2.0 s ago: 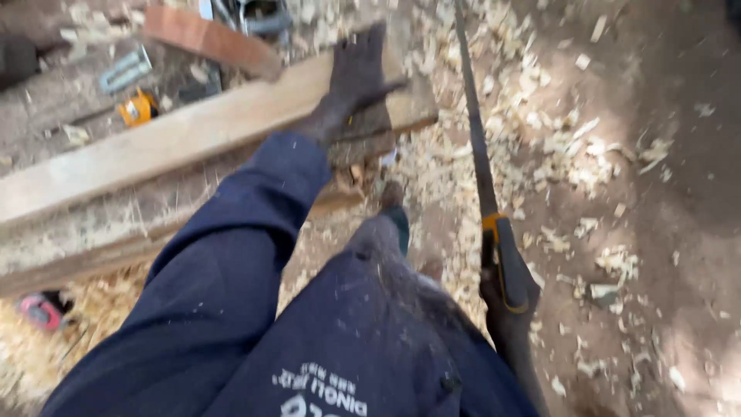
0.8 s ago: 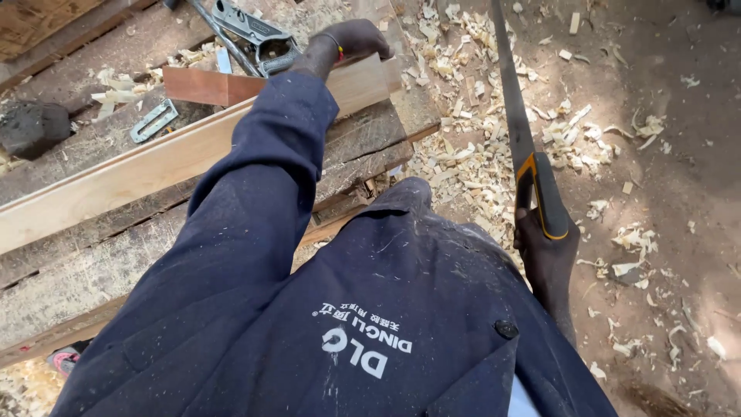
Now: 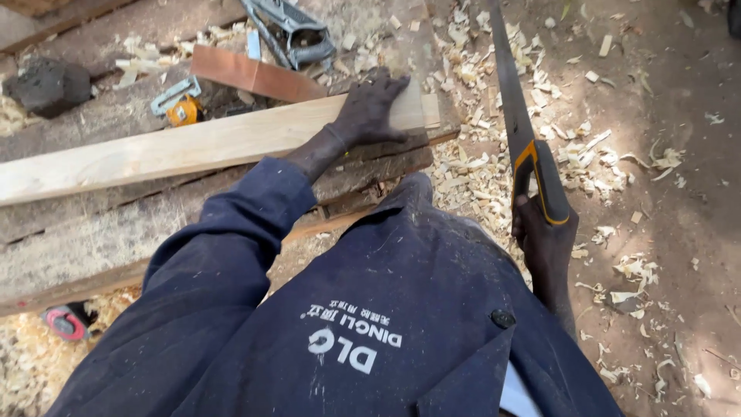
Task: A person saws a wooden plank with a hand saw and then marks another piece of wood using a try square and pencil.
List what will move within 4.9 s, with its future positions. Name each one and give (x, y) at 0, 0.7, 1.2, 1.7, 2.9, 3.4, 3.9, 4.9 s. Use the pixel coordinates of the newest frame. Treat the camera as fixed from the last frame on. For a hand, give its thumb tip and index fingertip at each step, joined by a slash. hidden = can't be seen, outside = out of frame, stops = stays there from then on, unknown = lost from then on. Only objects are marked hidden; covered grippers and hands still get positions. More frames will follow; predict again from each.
hand saw with black and orange handle: (523, 145) (548, 218) (529, 243) (521, 241) (475, 192) (482, 218) (475, 190) (470, 170)
pale wooden plank with notched end: (208, 145) (228, 160) (230, 161) (230, 163) (213, 157) (221, 155) (228, 152) (222, 160)
left hand: (415, 142)/(409, 78) (426, 122)/(415, 72) (445, 118)/(420, 72) (432, 119)/(423, 73) (407, 87)/(429, 65) (404, 89)/(427, 65) (406, 85)/(426, 67) (405, 76)/(419, 52)
right hand: (519, 199)/(519, 219) (543, 263)/(539, 283) (529, 296)/(532, 315) (522, 293)/(529, 302) (474, 255)/(480, 242) (483, 278)/(495, 243) (480, 260)/(494, 226) (481, 229)/(489, 202)

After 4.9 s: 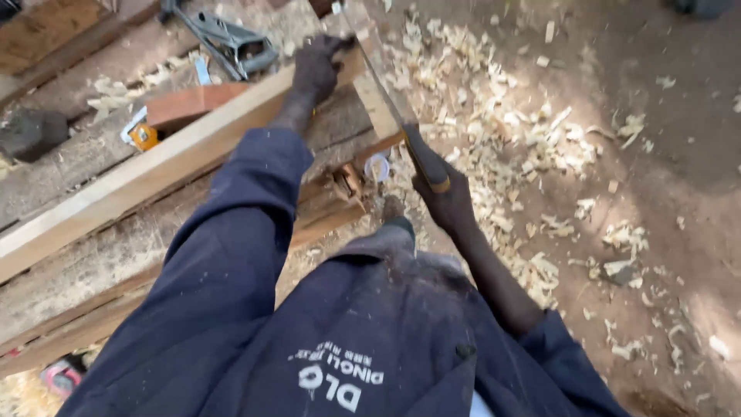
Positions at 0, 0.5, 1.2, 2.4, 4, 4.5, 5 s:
hand saw with black and orange handle: (401, 122) (457, 129) (443, 121) (412, 121) (405, 118) (407, 112) (397, 106)
pale wooden plank with notched end: (179, 156) (178, 150) (193, 171) (209, 157) hidden hidden hidden
left hand: (341, 58)/(349, 34) (342, 60)/(331, 20) (373, 101)/(350, 69) (363, 50)/(344, 52) unknown
right hand: (421, 176)/(426, 151) (461, 190)/(474, 200) (451, 173)/(460, 184) (431, 172)/(433, 156) (417, 150)/(422, 150) (432, 157)/(423, 148) (414, 137)/(416, 127)

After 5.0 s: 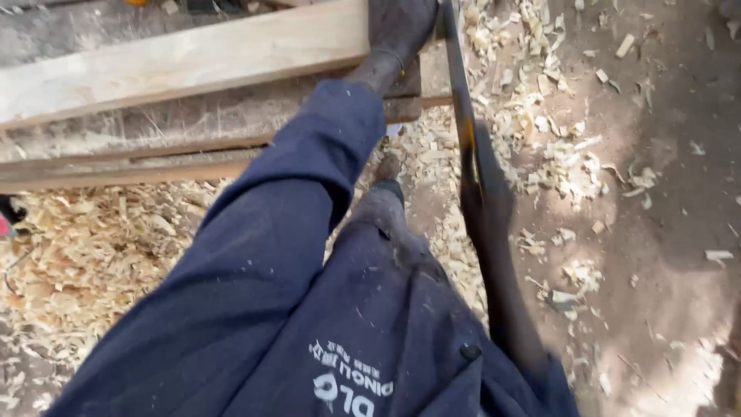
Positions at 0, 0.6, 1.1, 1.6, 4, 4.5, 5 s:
hand saw with black and orange handle: (463, 116) (473, 176) (474, 148) (460, 121) (449, 148) (459, 167) (461, 179)
pale wooden plank with notched end: hidden (205, 74) hidden hidden (245, 73) (247, 66) (222, 58)
right hand: (466, 160)/(473, 149) (478, 215)/(481, 228) (473, 183)/(484, 175) (467, 162)/(472, 129) (450, 206)/(464, 181) (459, 216)/(473, 191) (467, 242)/(478, 217)

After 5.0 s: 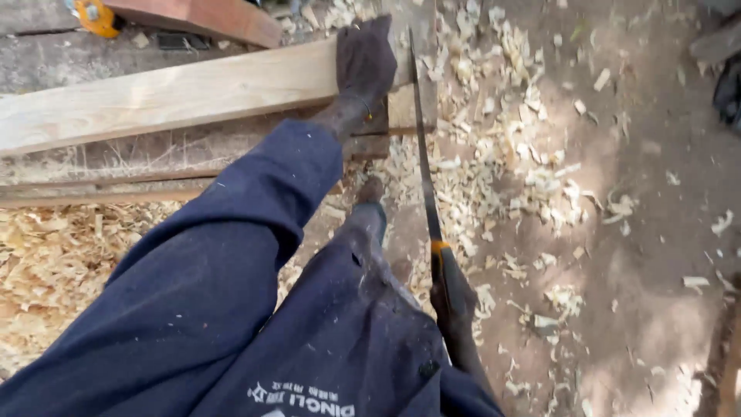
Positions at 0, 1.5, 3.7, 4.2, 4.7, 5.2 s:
hand saw with black and orange handle: (432, 220) outside hidden hidden hidden hidden
pale wooden plank with notched end: (197, 93) (94, 104) outside outside outside outside
left hand: (376, 56)/(390, 30) (397, 57)/(394, 44) outside outside outside outside
right hand: (437, 283)/(449, 259) (428, 32)/(418, 29) unknown

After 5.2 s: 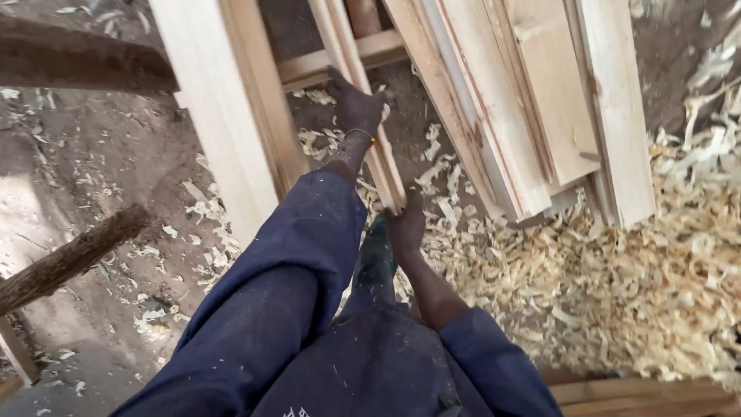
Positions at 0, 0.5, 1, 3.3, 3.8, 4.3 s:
pale wooden plank with notched end: (350, 70) (300, 46) (268, 12) (268, 12) (268, 12) hidden
pale wooden plank with square end: (431, 75) (420, 67) (390, 50) (458, 292) outside outside
left hand: (382, 85)/(328, 67) (329, 104)/(300, 96) (377, 99)/(343, 81) outside/(505, 387) outside outside
right hand: (386, 211)/(407, 196) (478, 217)/(494, 210) (472, 214)/(476, 211) unknown

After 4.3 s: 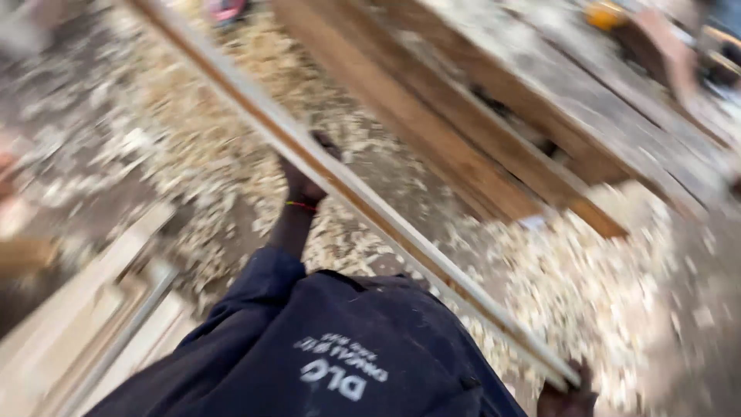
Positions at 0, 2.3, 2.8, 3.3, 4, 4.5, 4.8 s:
pale wooden plank with square end: (330, 180) (714, 45) stops
metal try square: hidden (661, 35) (689, 10) (701, 93) (718, 141) stops
left hand: (275, 138)/(320, 125) (652, 25)/(661, 26) outside (712, 41)/(705, 34) (734, 111)/(737, 97) (731, 110)/(736, 98) (725, 110)/(734, 98)

